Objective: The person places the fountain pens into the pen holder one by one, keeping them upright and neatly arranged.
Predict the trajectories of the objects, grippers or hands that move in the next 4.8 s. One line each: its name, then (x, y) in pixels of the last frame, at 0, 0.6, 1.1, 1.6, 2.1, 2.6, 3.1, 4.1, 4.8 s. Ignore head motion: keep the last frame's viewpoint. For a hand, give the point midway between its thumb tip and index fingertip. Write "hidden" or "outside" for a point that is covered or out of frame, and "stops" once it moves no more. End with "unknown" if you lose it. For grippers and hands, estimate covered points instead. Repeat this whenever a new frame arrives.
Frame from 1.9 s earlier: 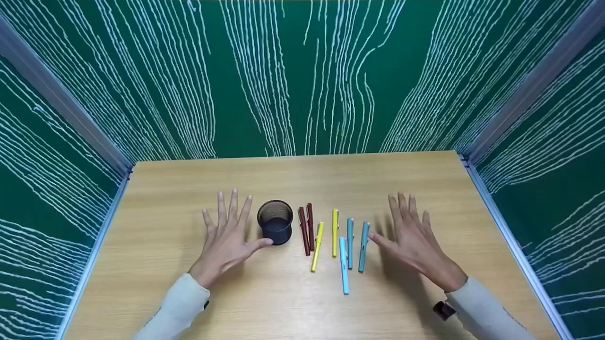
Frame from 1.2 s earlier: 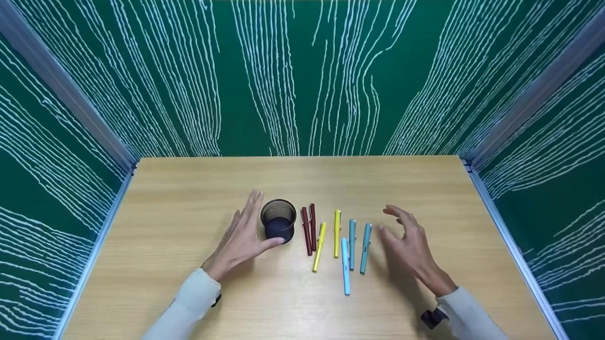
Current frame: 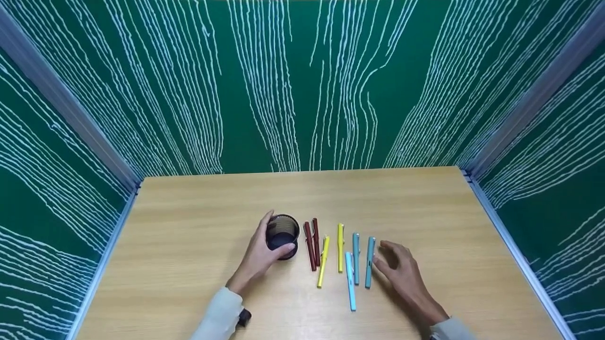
teal fountain pen: (370, 262) (370, 262) (370, 262) (369, 261) (370, 261) (371, 260) (372, 252) (375, 218) (358, 219)
right hand: (389, 247) (383, 255) (380, 254) (379, 251) (380, 252) (380, 251) (383, 253) (386, 221) (370, 215)

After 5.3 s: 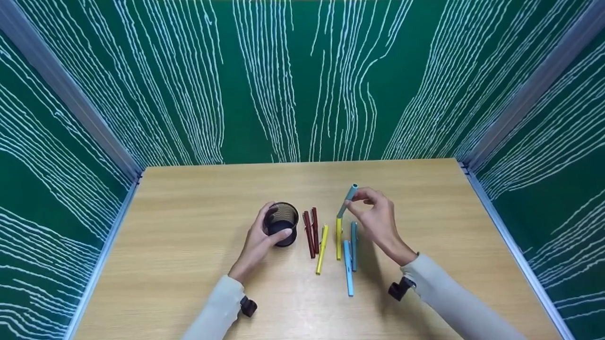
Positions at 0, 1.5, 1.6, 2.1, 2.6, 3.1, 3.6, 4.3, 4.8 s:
teal fountain pen: (347, 201) (305, 202) (303, 204) (296, 213) (291, 219) (292, 220) (283, 214) stops
right hand: (359, 198) (319, 197) (316, 200) (308, 209) (304, 219) (308, 217) (336, 212) (366, 220) (370, 232)

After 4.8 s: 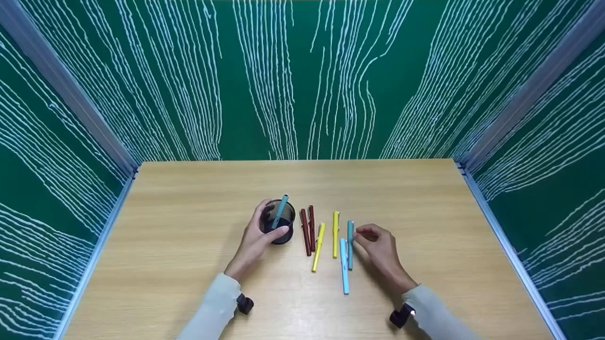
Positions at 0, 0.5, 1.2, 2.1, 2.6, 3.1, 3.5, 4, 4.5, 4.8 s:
teal fountain pen: (351, 246) (351, 246) (353, 242) (362, 230) (362, 230) (362, 232) (362, 228) (365, 227) (365, 224) (358, 223)

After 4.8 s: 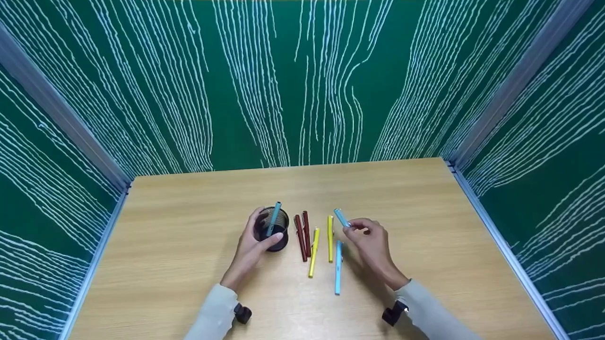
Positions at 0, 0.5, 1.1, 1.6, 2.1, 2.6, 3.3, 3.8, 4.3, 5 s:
teal fountain pen: (345, 225) (335, 221) (319, 212) (310, 211) (300, 206) (291, 203) (290, 211) (290, 217) (286, 220) (268, 218)
right hand: (357, 226) (345, 222) (329, 212) (319, 208) (310, 202) (302, 199) (302, 207) (303, 213) (304, 217) (308, 218)

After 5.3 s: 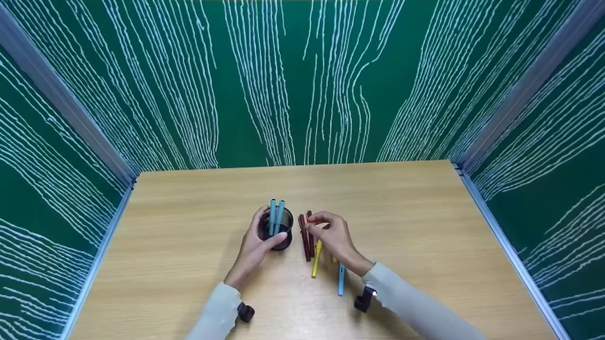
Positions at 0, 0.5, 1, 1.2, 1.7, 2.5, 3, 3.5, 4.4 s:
light blue fountain pen: (341, 269) (341, 269) (341, 269) (341, 269) (340, 269) (341, 267) (345, 265) (348, 253) (348, 253)
right hand: (319, 222) (333, 229) (344, 240) (349, 244) (357, 248) (355, 251) (356, 249) (358, 250) (359, 253)

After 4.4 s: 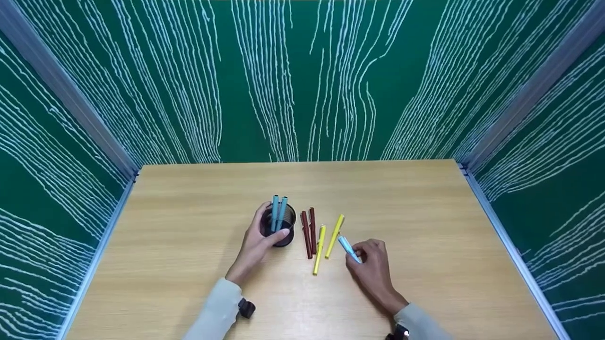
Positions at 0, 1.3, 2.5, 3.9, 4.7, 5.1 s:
light blue fountain pen: (351, 251) (356, 236) (360, 220) (342, 212) (328, 211) (321, 211)
right hand: (362, 252) (366, 236) (370, 213) (356, 205) (341, 203) (334, 203)

